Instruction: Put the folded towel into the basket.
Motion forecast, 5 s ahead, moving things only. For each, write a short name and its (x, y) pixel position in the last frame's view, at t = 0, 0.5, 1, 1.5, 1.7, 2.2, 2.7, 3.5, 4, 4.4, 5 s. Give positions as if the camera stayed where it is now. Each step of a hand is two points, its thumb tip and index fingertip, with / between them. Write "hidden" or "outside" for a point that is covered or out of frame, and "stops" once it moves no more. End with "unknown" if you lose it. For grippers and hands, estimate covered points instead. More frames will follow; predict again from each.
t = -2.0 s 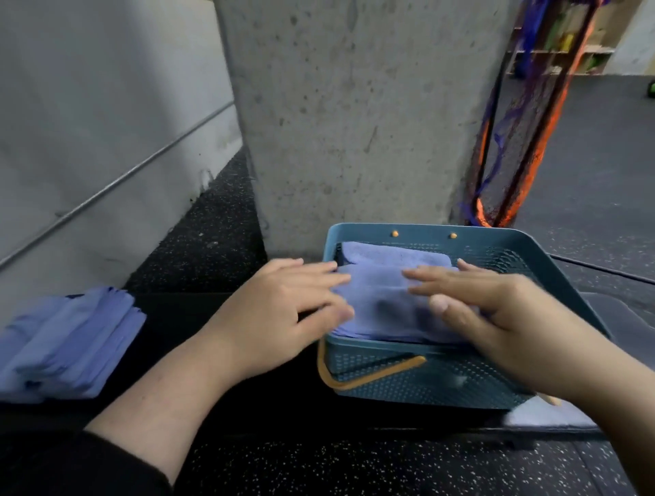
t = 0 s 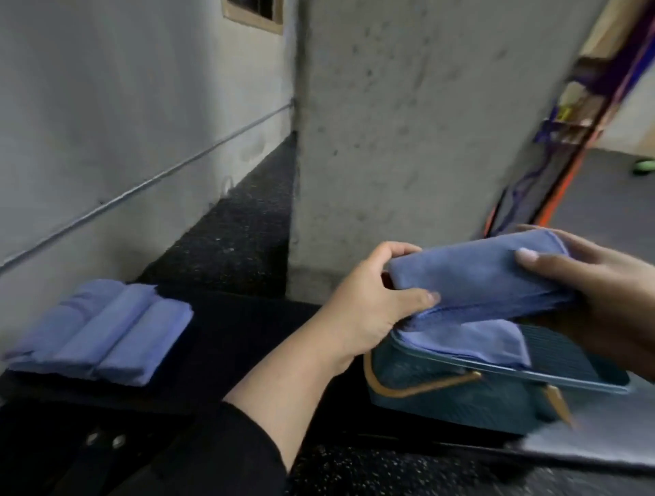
folded blue towel: (479, 276) (579, 288) (538, 312) (526, 312) (522, 312) (466, 253) (445, 268) (438, 272) (434, 276) (445, 276) (445, 276)
left hand: (434, 298)/(425, 262) (411, 278)/(384, 253) (415, 290)/(405, 276) (413, 292)/(403, 274) (413, 292)/(401, 274) (406, 288)/(383, 258) (446, 280)/(427, 266) (445, 287)/(426, 258) (445, 289)/(419, 267) (438, 261)/(427, 250) (262, 247)/(266, 252)
right hand: (516, 261)/(493, 245) (606, 266)/(619, 266) (546, 281)/(553, 292) (537, 290)/(540, 287) (531, 292)/(535, 285) (491, 245)/(498, 248) (460, 265)/(478, 255) (459, 288)/(446, 270) (459, 288)/(445, 279) (516, 258)/(501, 258) (325, 250)/(317, 240)

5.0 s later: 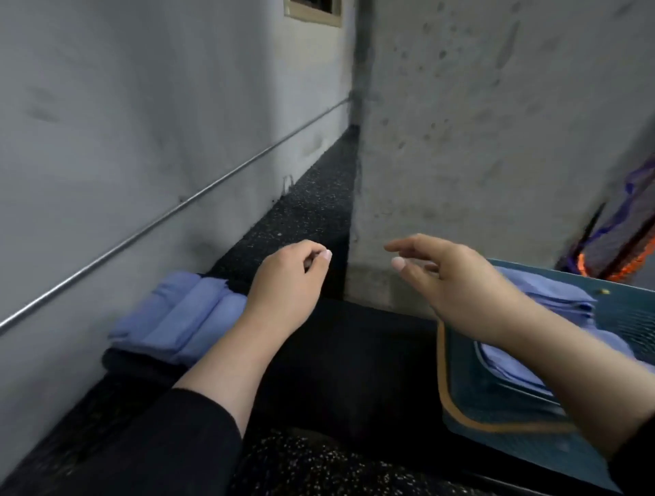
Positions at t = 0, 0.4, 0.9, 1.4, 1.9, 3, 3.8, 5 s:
folded blue towel: (217, 327) (217, 327) (241, 325) (287, 282) (519, 278) (534, 316) hidden (568, 309)
folded blue towel: (186, 317) (186, 317) (186, 317) (186, 317) (186, 317) (186, 317) (186, 317) (409, 267)
blue towel with FITNESS print: (154, 307) (154, 307) (154, 307) (154, 307) (154, 307) (154, 307) (154, 307) (333, 251)
left hand: (323, 250)/(326, 255) (160, 295)/(164, 303) (209, 348)/(209, 338) (277, 304)/(271, 297) (477, 270)/(464, 245) (544, 322)/(532, 299) (130, 308)/(119, 305) (342, 265)/(351, 256)
right hand: (393, 257)/(383, 245) (218, 324)/(220, 306) (218, 325)/(249, 298) (295, 268)/(330, 227) (599, 277)/(602, 254) (590, 334)/(559, 302) (209, 340)/(227, 321) (399, 261)/(398, 257)

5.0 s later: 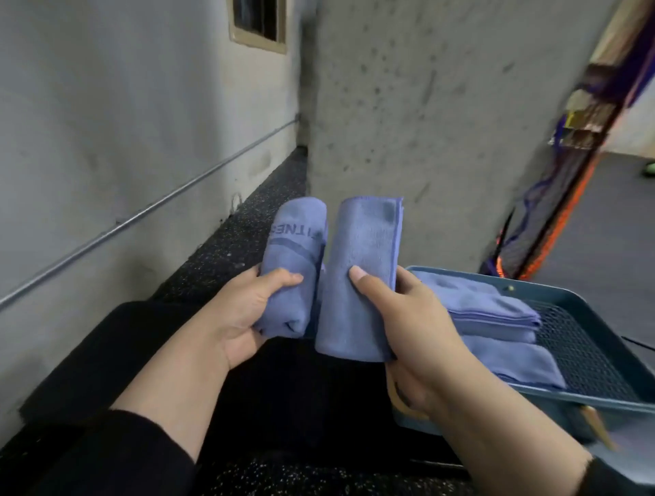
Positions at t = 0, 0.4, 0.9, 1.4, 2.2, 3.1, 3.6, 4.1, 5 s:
folded blue towel: (360, 278) outside (523, 334) (494, 346) (520, 350) stops
blue towel with FITNESS print: (292, 268) (400, 259) (376, 243) (388, 250) (455, 271) (469, 261) (453, 279) (477, 272) (465, 284)
left hand: (301, 280)/(309, 271) (418, 275)/(427, 260) (397, 253)/(400, 241) (409, 261)/(406, 245) (469, 275)/(480, 261) (433, 244)/(428, 232) (431, 271)/(440, 259) (532, 264)/(483, 264) (502, 305)/(461, 279)
right hand: (351, 273)/(351, 269) outside/(642, 261) (527, 318)/(501, 308) (499, 331)/(475, 287) (507, 219)/(476, 220) (513, 249)/(524, 244) (506, 285)/(485, 274) (519, 335)/(488, 272) (501, 331)/(476, 289)

